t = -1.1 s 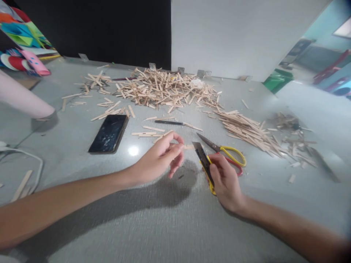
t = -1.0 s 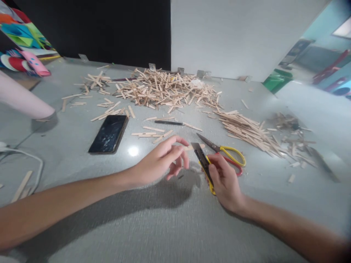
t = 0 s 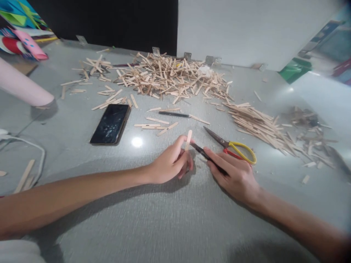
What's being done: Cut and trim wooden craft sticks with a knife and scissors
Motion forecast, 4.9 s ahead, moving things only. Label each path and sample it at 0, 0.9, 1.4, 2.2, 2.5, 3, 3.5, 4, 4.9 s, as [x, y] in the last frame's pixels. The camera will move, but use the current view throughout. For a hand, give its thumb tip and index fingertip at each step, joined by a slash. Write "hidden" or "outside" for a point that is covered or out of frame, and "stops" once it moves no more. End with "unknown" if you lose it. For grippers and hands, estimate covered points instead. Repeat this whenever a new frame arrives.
yellow utility knife: [211, 159] [209, 162] [212, 163] [210, 165] [210, 165] [211, 163] [215, 158] [209, 172] [209, 172]
wooden craft stick: [188, 143] [190, 143] [190, 145] [190, 145] [190, 145] [191, 144] [189, 141] [208, 155] [210, 169]
left hand: [191, 150]/[195, 147] [193, 156]/[195, 152] [191, 162]/[194, 153] [189, 163]/[194, 152] [188, 163]/[195, 152] [192, 158]/[197, 150] [192, 149]/[192, 145] [201, 153]/[202, 159] [201, 175]/[206, 179]
right hand: [213, 163]/[203, 147] [213, 166]/[201, 151] [214, 173]/[200, 154] [207, 169]/[199, 154] [207, 168]/[198, 154] [214, 172]/[200, 156] [214, 160]/[208, 144] [221, 154]/[213, 141] [218, 175]/[211, 176]

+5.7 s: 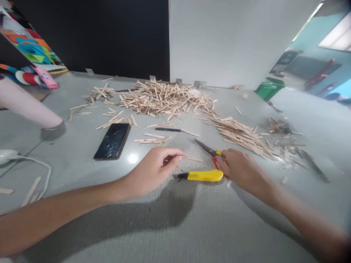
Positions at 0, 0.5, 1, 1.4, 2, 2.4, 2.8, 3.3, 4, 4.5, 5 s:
scissors with red and yellow handles: [217, 155] [224, 141] [227, 180] [228, 197] [226, 193] [224, 192] [224, 192] [225, 187] [213, 172] [226, 178] [228, 193]
wooden craft stick: [190, 159] [178, 134] [165, 121] [174, 132] [180, 140] [180, 140] [172, 142] [181, 129] [166, 149] [174, 129] [180, 136]
left hand: [181, 157]/[187, 160] [176, 142]/[174, 146] [164, 133]/[160, 153] [165, 141]/[170, 169] [170, 145]/[174, 170] [171, 145]/[175, 170] [174, 145]/[167, 174] [172, 133]/[175, 151] [170, 150]/[160, 167] [168, 142]/[172, 148] [167, 155]/[182, 139]
right hand: [218, 157]/[221, 163] [231, 150]/[230, 147] [224, 197]/[219, 188] [222, 218]/[224, 206] [216, 202]/[224, 203] [211, 201]/[224, 206] [206, 197]/[228, 209] [206, 186]/[227, 201] [218, 171]/[225, 178] [218, 189]/[218, 187] [221, 204]/[239, 224]

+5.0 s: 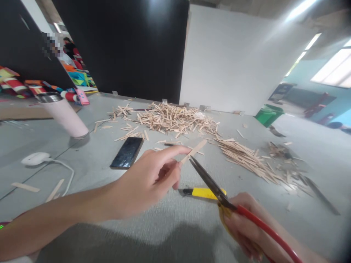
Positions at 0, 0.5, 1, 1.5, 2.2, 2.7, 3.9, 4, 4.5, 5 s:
wooden craft stick: [192, 152] [193, 154] [191, 158] [190, 158] [190, 158] [186, 155] [189, 158] [189, 158] [189, 159] [187, 160]
left hand: [183, 167]/[193, 155] [181, 171]/[194, 157] [187, 168]/[194, 168] [189, 168]/[194, 167] [183, 165]/[192, 164] [188, 164]/[192, 163] [184, 167]/[193, 169] stops
right hand: [225, 215]/[242, 240] [226, 212]/[235, 232] [230, 222]/[232, 231] [226, 214]/[233, 229] [221, 209]/[250, 251] [233, 212]/[235, 234] [220, 213]/[239, 231] [221, 213]/[239, 232] [220, 214]/[236, 231] [220, 209]/[231, 223]

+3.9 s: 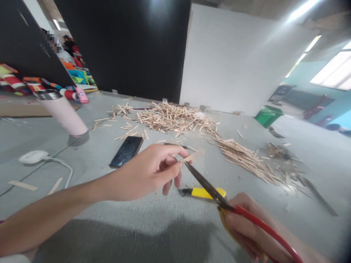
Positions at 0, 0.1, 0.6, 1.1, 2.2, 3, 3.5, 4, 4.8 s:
scissors with red and yellow handles: [229, 207] [229, 207] [229, 207] [225, 204] [224, 203] hidden hidden [227, 195] [212, 190]
wooden craft stick: [189, 158] [189, 158] [189, 158] [187, 160] [189, 158] [190, 153] [188, 156] [187, 153] [198, 197]
left hand: [184, 167]/[192, 169] [185, 167]/[192, 169] [183, 166]/[191, 169] [180, 168]/[190, 169] [188, 152]/[181, 170] [186, 153]/[189, 158] [185, 155]/[195, 157] [183, 150]/[185, 158] [195, 196]/[191, 198]
right hand: [220, 213]/[238, 231] [221, 213]/[238, 232] [219, 214]/[235, 231] [220, 209]/[231, 224] [219, 207]/[221, 217] unknown

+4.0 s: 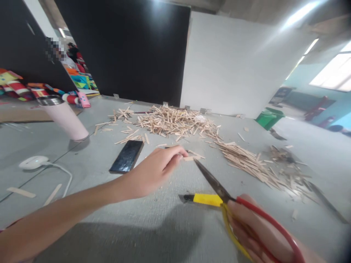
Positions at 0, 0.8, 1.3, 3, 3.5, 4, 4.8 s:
scissors with red and yellow handles: [230, 202] [219, 196] [241, 189] hidden hidden [220, 222] [224, 224]
wooden craft stick: [188, 159] [200, 204] [193, 181] [187, 161] [188, 162] stops
left hand: [184, 156]/[186, 163] [197, 203]/[193, 205] [199, 186]/[196, 182] [190, 177]/[197, 166] [191, 176]/[196, 169] [191, 176]/[195, 172] [188, 182]/[194, 176]
right hand: [227, 204]/[239, 242] [203, 196]/[208, 222] [214, 186]/[221, 213] unknown

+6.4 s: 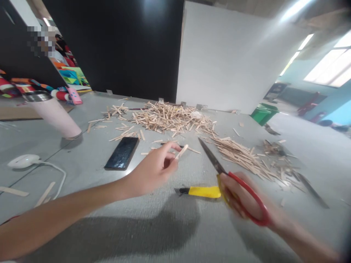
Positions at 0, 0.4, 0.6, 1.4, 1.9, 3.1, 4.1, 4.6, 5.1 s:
yellow utility knife: [201, 191] [201, 191] [200, 191] [207, 165] [212, 158] [221, 158] [226, 157] [219, 175] [212, 193]
scissors with red and yellow handles: [224, 176] [218, 170] [225, 165] stops
wooden craft stick: [180, 153] [183, 170] [185, 174] hidden hidden [194, 147] [191, 147] stops
wooden craft stick: hidden hidden hidden hidden hidden hidden [182, 167] [185, 175] [188, 179]
left hand: [179, 161]/[181, 158] [186, 164]/[183, 172] [187, 165]/[181, 168] unknown
right hand: [214, 176]/[235, 203] [218, 173]/[227, 181] [207, 192]/[205, 189] [212, 171]/[216, 178] [219, 162]/[222, 168] [218, 156]/[223, 165] [225, 155]/[217, 148] [203, 184]/[207, 187] [201, 194]/[198, 188]

